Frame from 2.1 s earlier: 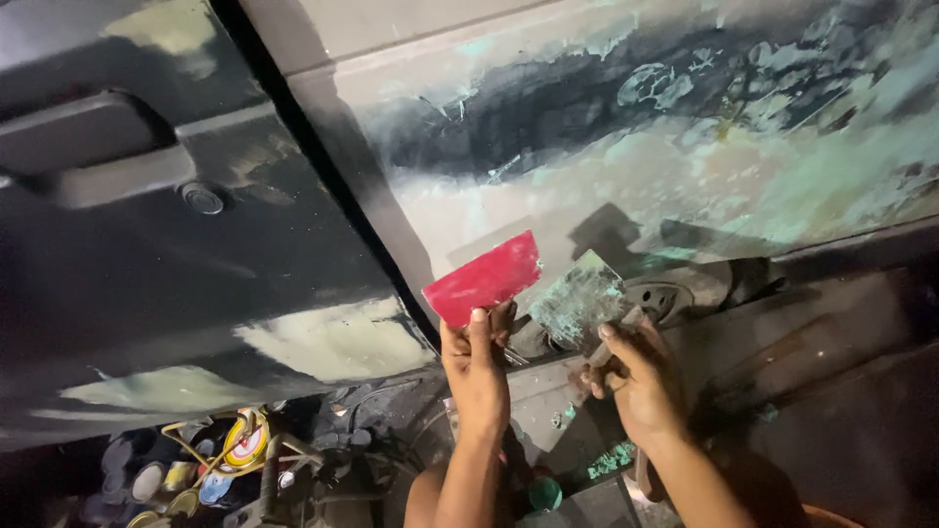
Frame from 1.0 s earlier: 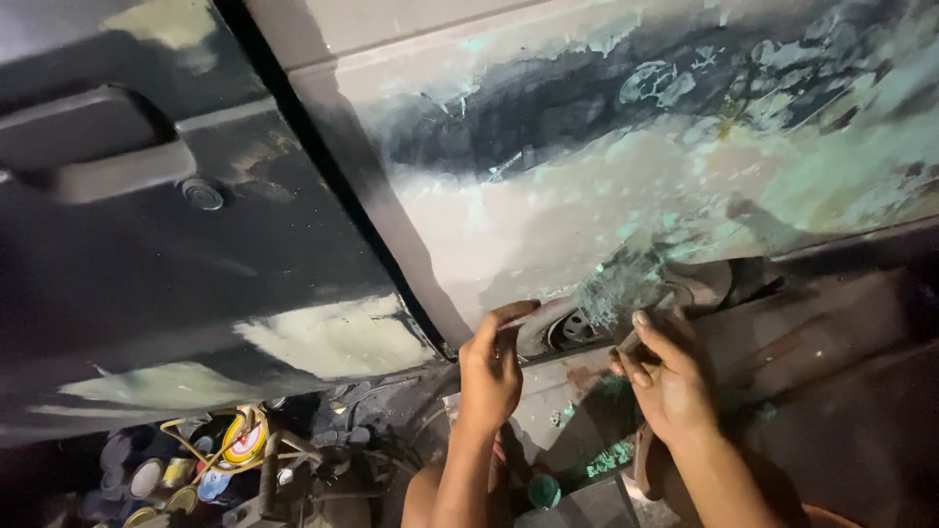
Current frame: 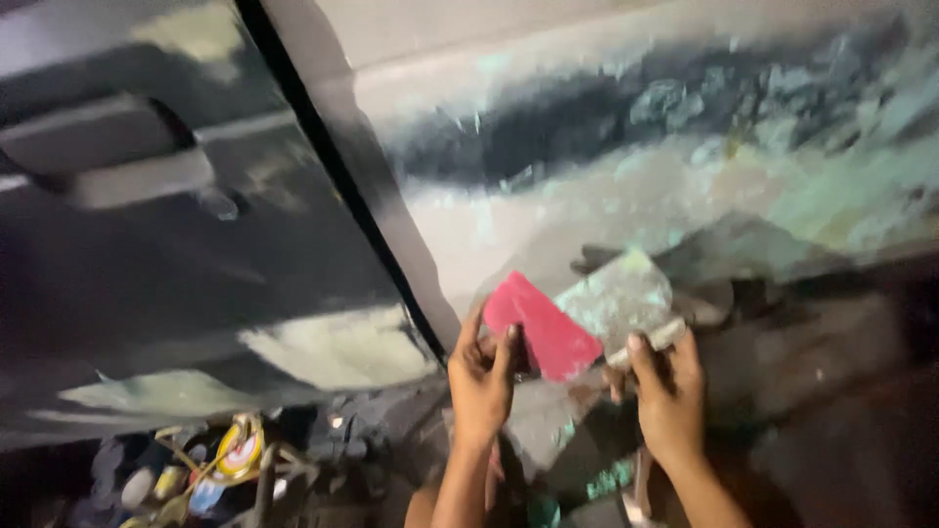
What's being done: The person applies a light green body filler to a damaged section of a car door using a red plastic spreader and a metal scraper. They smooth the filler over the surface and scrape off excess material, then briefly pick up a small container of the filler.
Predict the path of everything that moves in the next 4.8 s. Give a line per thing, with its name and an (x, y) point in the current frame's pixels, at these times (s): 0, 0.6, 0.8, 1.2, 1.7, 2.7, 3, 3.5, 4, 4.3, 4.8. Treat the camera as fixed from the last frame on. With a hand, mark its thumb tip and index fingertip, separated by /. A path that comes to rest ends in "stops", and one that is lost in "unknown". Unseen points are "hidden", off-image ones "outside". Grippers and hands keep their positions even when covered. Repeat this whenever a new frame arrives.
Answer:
red plastic spreader: (541, 326) (535, 330) (536, 331) (536, 334) (530, 332) (549, 330) (536, 332) (521, 332) (509, 314) (525, 329) (518, 327)
metal scraper: (621, 302) (601, 317) (600, 319) (594, 324) (585, 343) (611, 321) (627, 309) (608, 349) (575, 369) (664, 306) (618, 323)
left hand: (510, 328)/(487, 291) (506, 326)/(494, 353) (508, 329)/(498, 352) (507, 330)/(498, 354) (501, 329)/(488, 357) (534, 352)/(521, 371) (511, 335)/(505, 352) (494, 333)/(499, 329) (491, 329)/(482, 358) (507, 340)/(506, 338) (495, 331)/(499, 331)
right hand: (635, 341)/(640, 337) (614, 355)/(617, 364) (616, 355)/(619, 365) (610, 362)/(612, 341) (594, 376)/(597, 375) (634, 344)/(636, 350) (650, 337)/(652, 339) (626, 359)/(615, 347) (603, 387)/(593, 368) (680, 334)/(686, 329) (637, 347)/(639, 332)

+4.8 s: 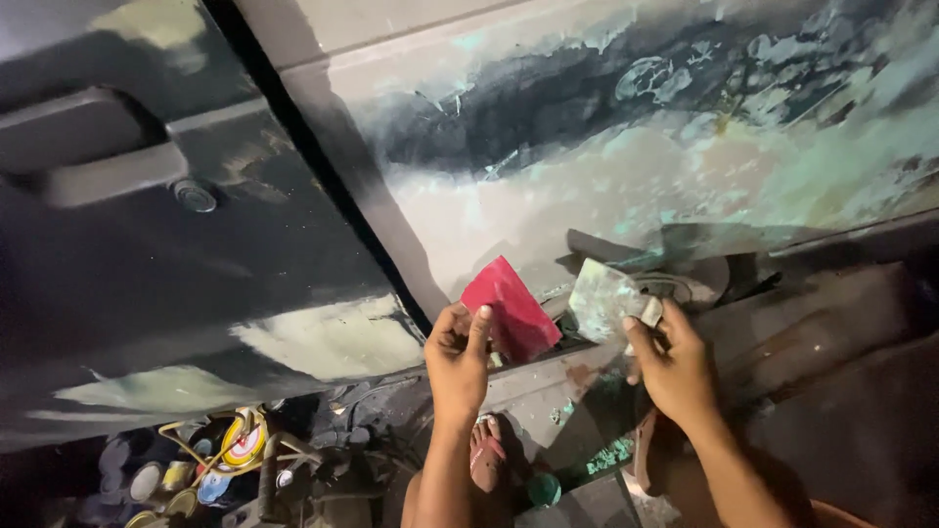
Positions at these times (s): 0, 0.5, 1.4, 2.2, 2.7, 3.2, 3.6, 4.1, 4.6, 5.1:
red plastic spreader: (511, 309) (507, 321) (579, 363) (564, 365) (574, 356) (612, 375) (595, 376) (508, 329) (501, 338) (512, 349)
metal scraper: (612, 302) (687, 345) (677, 354) (665, 356) (683, 360) (697, 354) (658, 358) (601, 342) (581, 361) (580, 370)
left hand: (488, 314)/(491, 315) (487, 311)/(494, 318) (554, 341)/(546, 340) (540, 340)/(529, 348) (553, 330)/(541, 344) (594, 350)/(598, 356) (576, 348)/(584, 361) (482, 323)/(472, 345) (479, 320)/(485, 342) (496, 326)/(493, 339)
right hand: (631, 326)/(633, 311) (649, 324)/(649, 341) (632, 317)/(619, 335) (652, 361)/(629, 361) (664, 361)/(635, 356) (658, 312)/(623, 306) (663, 310)/(631, 301) (617, 323)/(609, 316) (615, 330)/(613, 324) (604, 335)/(585, 337)

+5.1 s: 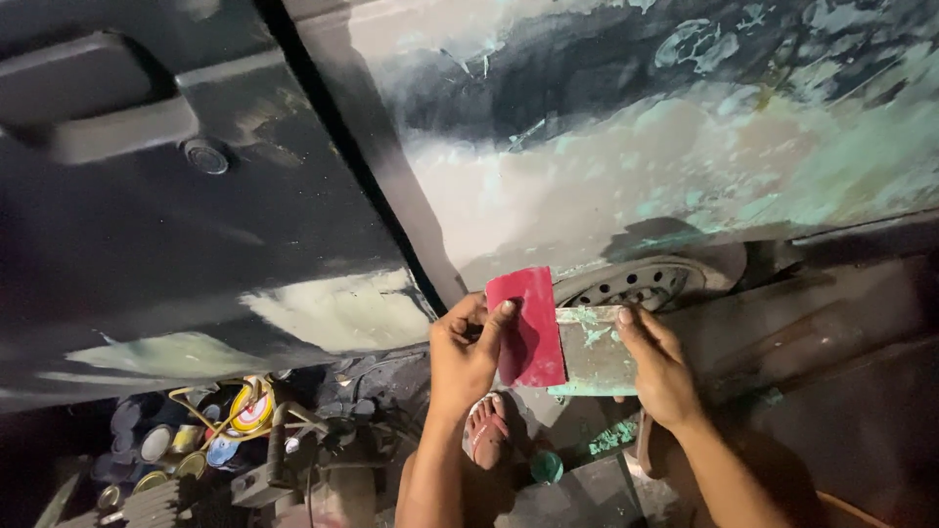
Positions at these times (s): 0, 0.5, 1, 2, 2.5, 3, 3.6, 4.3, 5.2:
red plastic spreader: (527, 327) (536, 332) (548, 328) (551, 343) (559, 350) (556, 354) (525, 334) (529, 347) (532, 340)
metal scraper: (594, 351) (600, 358) (597, 356) (600, 364) (595, 378) (594, 382) (596, 331) (605, 329) (602, 311)
left hand: (511, 303)/(507, 316) (521, 304)/(501, 341) (533, 308)/(528, 334) (543, 316)/(525, 339) (551, 321)/(533, 340) (552, 329)/(544, 335) (503, 305)/(508, 318) (522, 316)/(519, 335) (528, 311)/(521, 335)
right hand: (621, 316)/(601, 317) (618, 320)/(620, 312) (615, 317)/(614, 312) (618, 318)/(599, 327) (605, 324)/(581, 330) (627, 318)/(601, 331) (628, 295)/(615, 274) (609, 318)/(618, 307) (609, 336)/(619, 300)

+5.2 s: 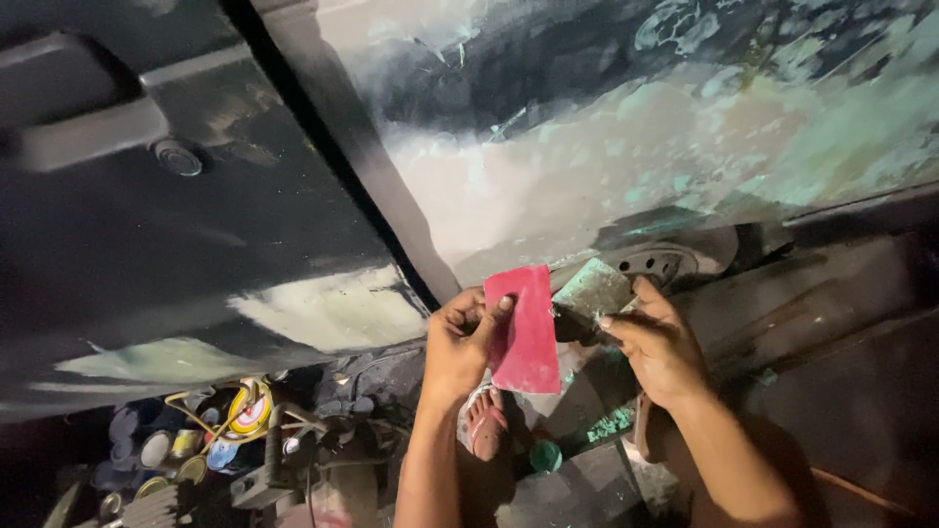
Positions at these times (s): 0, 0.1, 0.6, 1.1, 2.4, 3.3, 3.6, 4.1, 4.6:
red plastic spreader: (522, 329) (520, 326) (491, 291) (514, 297) (529, 304) (529, 307) (505, 291) (487, 302) (508, 310)
metal scraper: (594, 298) (592, 301) (617, 269) (622, 268) (600, 283) (588, 300) (583, 297) (607, 252) (606, 261)
left hand: (518, 300)/(512, 324) (515, 297)/(509, 321) (469, 289)/(470, 292) (496, 291)/(490, 304) (513, 296)/(499, 310) (507, 298)/(495, 313) (481, 287)/(474, 301) (457, 288)/(463, 302) (481, 294)/(480, 304)
right hand: (602, 322)/(610, 286) (614, 331)/(619, 300) (624, 292)/(649, 261) (642, 286)/(660, 251) (624, 296)/(631, 266) (609, 317)/(609, 283) (600, 310)/(600, 278) (639, 289)/(607, 285) (631, 300)/(593, 305)

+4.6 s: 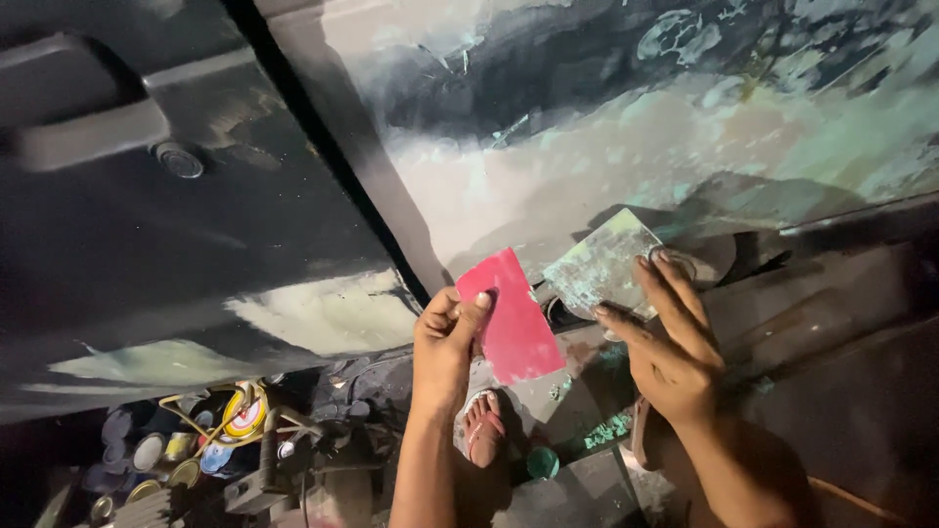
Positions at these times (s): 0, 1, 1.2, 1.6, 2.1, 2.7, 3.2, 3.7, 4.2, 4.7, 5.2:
red plastic spreader: (509, 315) (529, 300) (528, 298) (523, 298) (524, 301) (528, 301) (526, 300) (516, 293) (462, 273) (512, 291) (518, 302)
metal scraper: (607, 268) (600, 263) (597, 261) (592, 265) (586, 271) (581, 274) (580, 275) (568, 285) (587, 281) (594, 278) (608, 283)
left hand: (482, 299)/(481, 309) (517, 304)/(500, 298) (511, 306)/(493, 302) (508, 306)/(490, 310) (505, 305)/(487, 318) (507, 299)/(477, 331) (505, 296)/(475, 334) (495, 293)/(470, 329) (455, 287)/(442, 295) (513, 301)/(499, 303) (496, 318)/(511, 300)
right hand: (632, 307)/(595, 312) (625, 303)/(635, 283) (628, 303)/(639, 284) (623, 303)/(633, 285) (613, 312)/(622, 297) (604, 317)/(611, 302) (600, 321)/(609, 306) (580, 336)/(588, 309) (633, 300)/(640, 300) (629, 301)/(645, 283) (647, 300)/(651, 288)

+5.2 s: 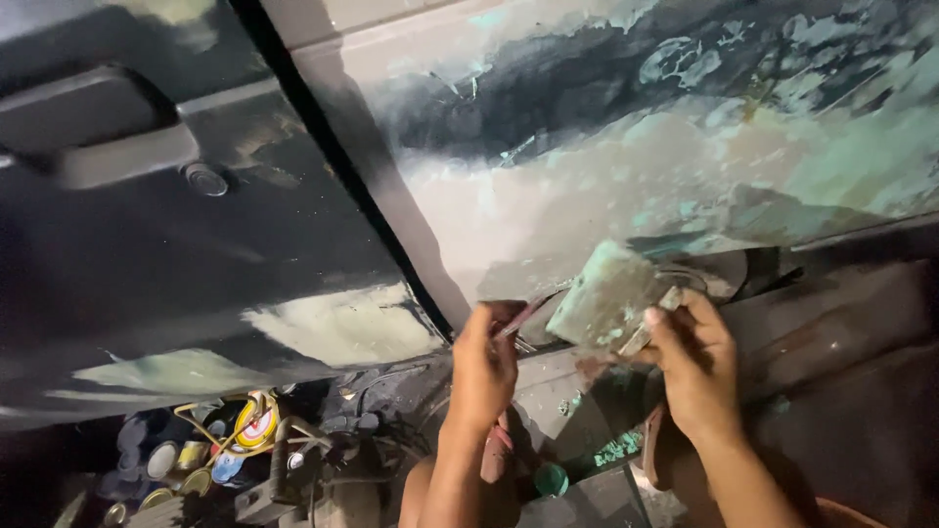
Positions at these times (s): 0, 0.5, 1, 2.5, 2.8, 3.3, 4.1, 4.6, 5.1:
red plastic spreader: (522, 317) (505, 307) (543, 323) (502, 303) (460, 302) (445, 321) (445, 331) (465, 322) (471, 326)
metal scraper: (612, 299) (645, 297) (616, 318) (629, 291) (629, 298) (606, 442) hidden hidden hidden
small green cup: (552, 480) (552, 480) (552, 480) (552, 480) (552, 480) (552, 480) (552, 480) (537, 464) (541, 459)
left hand: (500, 332)/(516, 315) (487, 308)/(489, 316) (533, 317)/(525, 319) (483, 302)/(483, 326) (437, 292)/(446, 309) (428, 329)/(437, 330) (431, 336)/(439, 345) (454, 321)/(455, 328) (458, 328)/(462, 325)
right hand: (651, 316)/(655, 304) (663, 307)/(678, 287) (641, 319)/(647, 304) (665, 286)/(658, 301) (649, 306)/(645, 309) (616, 446)/(607, 423) (622, 443)/(620, 432) (644, 363)/(636, 375) (657, 366)/(646, 379)

